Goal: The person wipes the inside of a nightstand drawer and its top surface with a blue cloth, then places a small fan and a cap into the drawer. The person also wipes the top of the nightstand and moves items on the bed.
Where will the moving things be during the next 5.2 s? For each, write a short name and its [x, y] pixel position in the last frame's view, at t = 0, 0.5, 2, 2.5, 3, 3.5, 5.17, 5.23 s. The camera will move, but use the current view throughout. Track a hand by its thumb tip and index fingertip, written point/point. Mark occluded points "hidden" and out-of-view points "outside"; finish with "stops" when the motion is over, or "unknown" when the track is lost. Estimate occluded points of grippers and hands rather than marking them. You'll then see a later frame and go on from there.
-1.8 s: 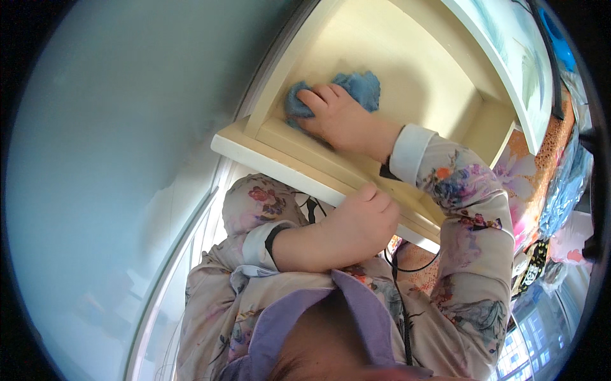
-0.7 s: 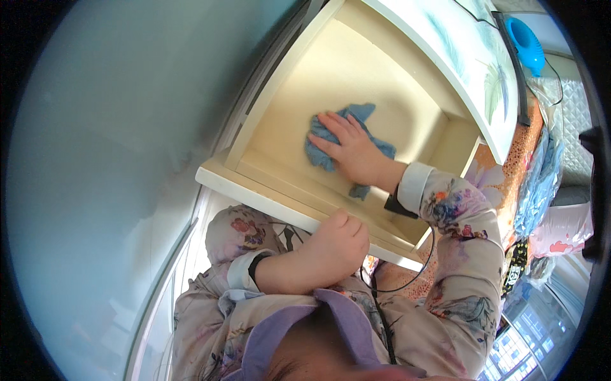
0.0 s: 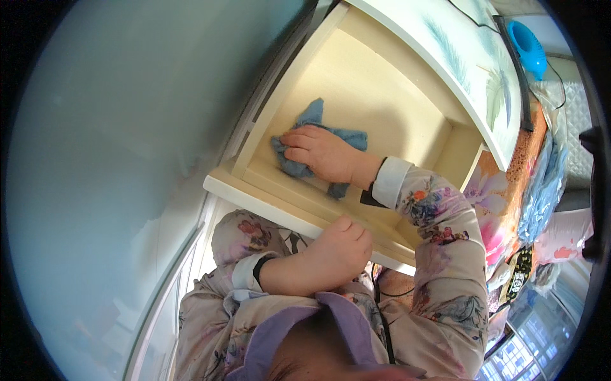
blue cloth: [315, 143] [311, 46] [444, 179] [272, 161] [366, 211] [375, 183] [353, 191] [353, 191]
right hand: [309, 157]/[292, 148] [328, 56]/[312, 27] [460, 203]/[460, 177] [294, 173]/[274, 160] [377, 241]/[358, 234] [387, 185]/[366, 176] [383, 201]/[365, 186] [378, 204]/[357, 193]

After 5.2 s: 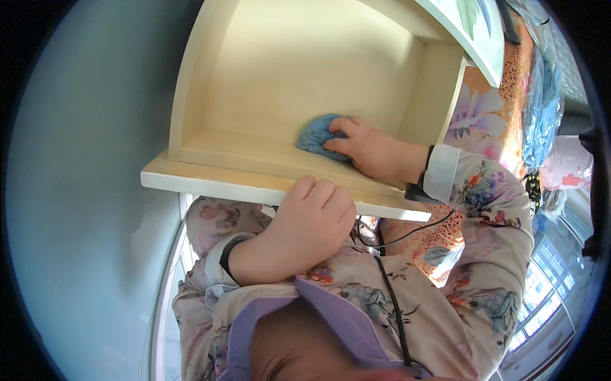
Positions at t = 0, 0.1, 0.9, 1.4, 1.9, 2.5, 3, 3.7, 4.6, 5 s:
blue cloth: [323, 136] [322, 136] [305, 76] [333, 36] [390, 120] [311, 149] [243, 125] [254, 86] [355, 136] [381, 49]
left hand: [336, 226]/[339, 211] [336, 226]/[341, 208] [338, 224]/[342, 206] [338, 223]/[341, 208] [336, 223]/[341, 206] [338, 228]/[345, 206] [340, 227]/[345, 208] [343, 222]/[345, 206] [337, 217]/[341, 201] [367, 256]/[366, 249]
right hand: [360, 140]/[335, 128] [356, 145]/[328, 138] [320, 80]/[287, 69] [352, 19]/[341, 2] [403, 114]/[406, 111] [302, 137]/[302, 135] [245, 103]/[214, 104] [273, 95]/[247, 76] [360, 153]/[345, 152] [400, 68]/[379, 44]

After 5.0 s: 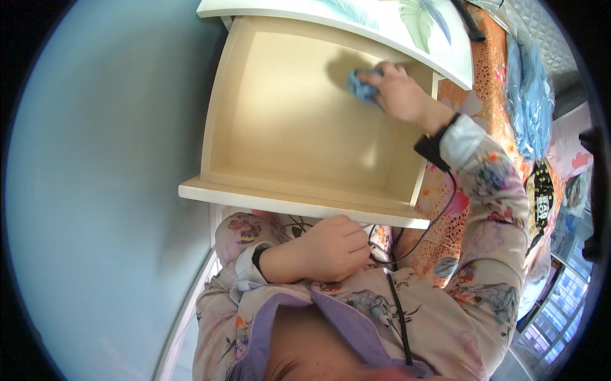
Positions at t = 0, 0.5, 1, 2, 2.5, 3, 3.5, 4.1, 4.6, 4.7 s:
blue cloth: [365, 86] [320, 169] [325, 189] [291, 186] [439, 269] [380, 287] [324, 283] [316, 240] [316, 233] [324, 234]
cream wooden drawer: [315, 119] [315, 119] [315, 119] [319, 133] [325, 104] [338, 80] stops
black and white checkered eye mask: hidden hidden hidden hidden [330, 182] [330, 182] [330, 182] [330, 182] [325, 197] [337, 193]
left hand: [364, 260]/[360, 251] [363, 240]/[363, 234] [364, 236]/[368, 227] [284, 208]/[301, 219] [295, 145]/[302, 150] [365, 290]/[355, 256] [321, 278]/[321, 254] [316, 248]/[308, 236] [320, 245]/[310, 237] [326, 244]/[316, 234]
right hand: [383, 98]/[363, 81] [340, 173]/[315, 169] [342, 171]/[308, 162] [319, 195]/[299, 179] [452, 270]/[451, 254] [408, 302]/[398, 287] [357, 280]/[342, 266] [329, 194]/[331, 193] [324, 203]/[327, 204] [338, 215]/[343, 213]

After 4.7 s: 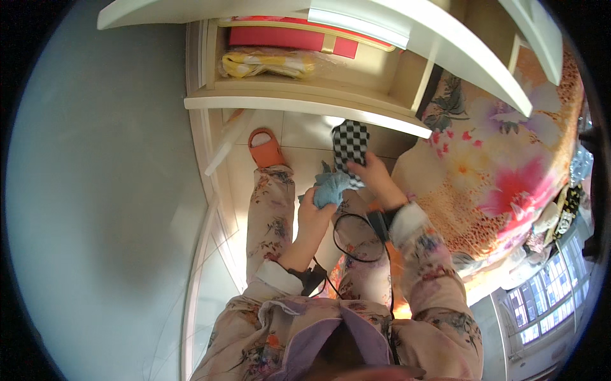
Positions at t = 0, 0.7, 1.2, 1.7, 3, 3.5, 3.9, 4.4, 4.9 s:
blue cloth: [331, 188] [354, 181] [355, 178] [339, 173] [438, 344] [560, 70] hidden hidden hidden
black and white checkered eye mask: [350, 146] [341, 72] [357, 67] [371, 72] [371, 72] [371, 72] hidden hidden hidden
left hand: [334, 204]/[322, 188] [357, 203]/[349, 183] [358, 198]/[350, 179] [335, 191]/[325, 173] outside/[453, 373] [545, 148]/[511, 103] [463, 163]/[436, 142] [464, 101]/[442, 91] [415, 5]/[435, 38]
right hand: [349, 163]/[355, 159] [371, 88]/[362, 77] [374, 89]/[371, 74] [425, 188]/[425, 186] [461, 375]/[466, 309] unknown

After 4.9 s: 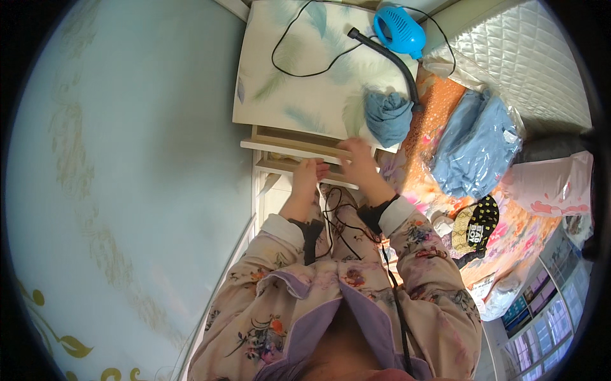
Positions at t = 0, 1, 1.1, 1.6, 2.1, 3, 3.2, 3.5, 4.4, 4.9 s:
blue cloth: [388, 117] [388, 97] [386, 109] [319, 47] [314, 67] [341, 77] stops
blue electric air pump with cord: [399, 31] [399, 31] [399, 31] [399, 31] [399, 31] [398, 29] [397, 31] [395, 34] [411, 118] [385, 103]
left hand: [311, 157]/[320, 162] [298, 133]/[278, 121] [298, 134]/[278, 121] [301, 136]/[281, 124] [302, 136]/[281, 122] [298, 137]/[284, 136] [296, 145]/[288, 150] [303, 145]/[297, 149] [292, 111]/[294, 115] [304, 101]/[311, 106]
right hand: [344, 153]/[346, 142] [372, 100]/[376, 80] [370, 111]/[381, 92] [310, 52]/[300, 37] [306, 76]/[297, 61] [403, 38]/[425, 26] [392, 27]/[419, 19] [392, 49]/[416, 27] [411, 137]/[437, 111] [390, 122]/[405, 94]

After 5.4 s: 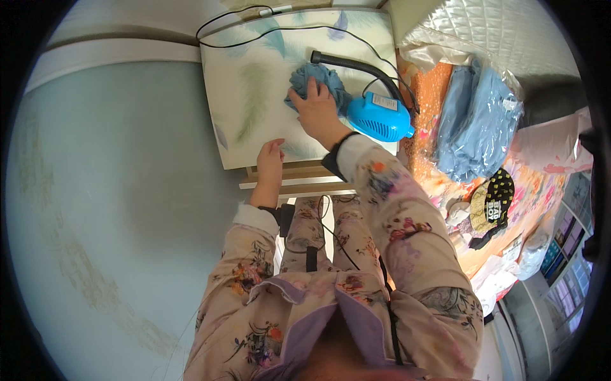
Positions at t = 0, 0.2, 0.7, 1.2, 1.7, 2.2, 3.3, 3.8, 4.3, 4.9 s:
blue cloth: [316, 89] [311, 90] [395, 156] [410, 120] [414, 124] [420, 135] [444, 233] [442, 171] [449, 210] [399, 238]
blue electric air pump with cord: [380, 117] [380, 117] [380, 117] [372, 114] [397, 110] [413, 177] [419, 325] [412, 254] hidden hidden
left hand: [275, 142]/[283, 140] [267, 138]/[269, 138] [279, 118]/[265, 109] [348, 124]/[349, 117] [377, 125]/[373, 112] [390, 167]/[391, 146] [344, 252]/[343, 250] [345, 190]/[371, 155] unknown
right hand: [303, 107]/[295, 92] [302, 104]/[297, 92] [392, 171]/[404, 159] [403, 139]/[415, 119] [402, 144]/[411, 122] [406, 169]/[410, 139] [442, 269]/[456, 217] [467, 186]/[437, 155] [470, 235]/[443, 181] [402, 236]/[393, 212]

